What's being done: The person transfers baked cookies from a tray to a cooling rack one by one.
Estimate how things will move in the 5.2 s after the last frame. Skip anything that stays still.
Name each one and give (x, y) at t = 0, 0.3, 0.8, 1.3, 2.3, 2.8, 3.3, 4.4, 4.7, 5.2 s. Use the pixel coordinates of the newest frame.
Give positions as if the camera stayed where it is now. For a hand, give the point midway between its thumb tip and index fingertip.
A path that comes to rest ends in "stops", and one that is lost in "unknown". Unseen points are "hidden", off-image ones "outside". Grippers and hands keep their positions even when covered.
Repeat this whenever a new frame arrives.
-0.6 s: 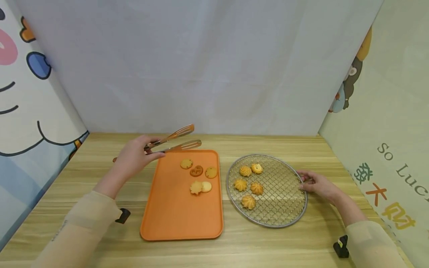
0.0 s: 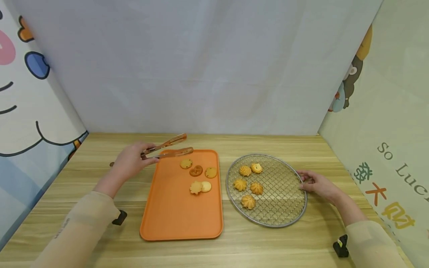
metal tongs: (156, 152) (159, 156) (160, 161) (161, 163) (161, 165) (160, 165) (159, 162) (168, 150) (173, 145) (185, 142)
flat scalloped cookie: (186, 164) (186, 164) (186, 164) (186, 164) (186, 162) (187, 161) (186, 158) (196, 140) (202, 135) (217, 131)
left hand: (160, 153) (162, 156) (162, 161) (163, 163) (164, 165) (163, 164) (163, 163) (170, 151) (175, 146) (187, 142)

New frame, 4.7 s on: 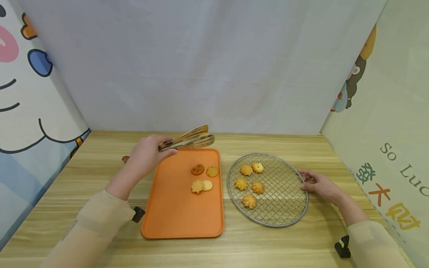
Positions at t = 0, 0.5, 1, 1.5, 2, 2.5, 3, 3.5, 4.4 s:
metal tongs: (174, 144) (187, 141) (206, 143) (226, 146) (244, 152) (251, 162) (253, 170) (252, 174) (248, 174)
flat scalloped cookie: (204, 134) (219, 130) (239, 134) (258, 143) (274, 150) (279, 161) (276, 171) (275, 176) (274, 182)
left hand: (176, 145) (188, 141) (206, 142) (224, 147) (241, 152) (249, 162) (249, 169) (249, 173) (246, 171)

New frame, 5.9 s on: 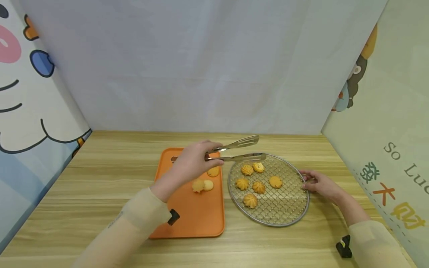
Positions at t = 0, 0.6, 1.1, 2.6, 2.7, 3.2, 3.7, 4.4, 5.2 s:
metal tongs: (223, 153) (202, 146) (184, 147) (170, 169) (170, 169) (172, 170) (171, 170) (169, 169) (172, 163)
pretzel-shaped cookie: (198, 169) (198, 169) (198, 169) (198, 169) (198, 169) (198, 169) (198, 170) (198, 168) (202, 161)
left hand: (222, 154) (202, 146) (186, 147) (173, 168) (174, 168) (175, 169) (173, 168) (173, 168) (175, 163)

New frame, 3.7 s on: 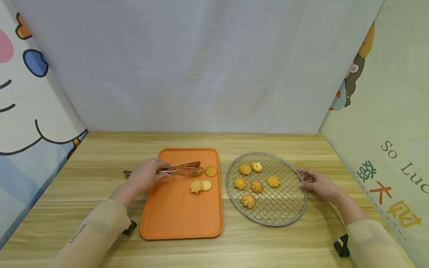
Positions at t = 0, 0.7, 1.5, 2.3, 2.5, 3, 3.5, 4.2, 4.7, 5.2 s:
metal tongs: (168, 170) (166, 169) (169, 164) (175, 160) (179, 163) (183, 168) stops
pretzel-shaped cookie: (196, 170) (196, 168) (200, 161) stops
left hand: (171, 169) (170, 168) (172, 163) (178, 160) (181, 163) (186, 167) stops

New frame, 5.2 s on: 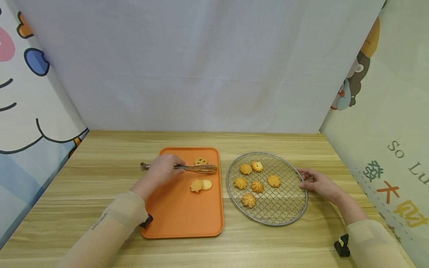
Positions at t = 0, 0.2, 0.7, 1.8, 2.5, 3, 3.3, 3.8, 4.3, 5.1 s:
metal tongs: (182, 167) (182, 165) (184, 160) (200, 156) (226, 166) (236, 180) (240, 190) stops
flat round golden cookie: (212, 169) (212, 165) (217, 158) (239, 153) (268, 167) (276, 185) (278, 198) (274, 204) (273, 205) (268, 203)
left hand: (185, 166) (185, 165) (186, 161) (202, 158) (227, 166) (236, 179) (239, 188) (237, 192) (237, 194) (236, 190)

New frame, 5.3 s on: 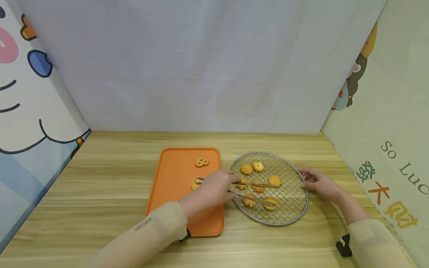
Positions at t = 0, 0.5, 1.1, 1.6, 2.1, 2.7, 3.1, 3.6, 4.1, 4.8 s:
metal tongs: (238, 189) (225, 180) (205, 173) (190, 170) (183, 170) (182, 172) (180, 171) (182, 172) (183, 171) (174, 171)
left hand: (236, 186) (226, 178) (209, 173) (193, 170) (187, 171) (186, 174) (184, 174) (185, 174) (186, 173) (179, 172)

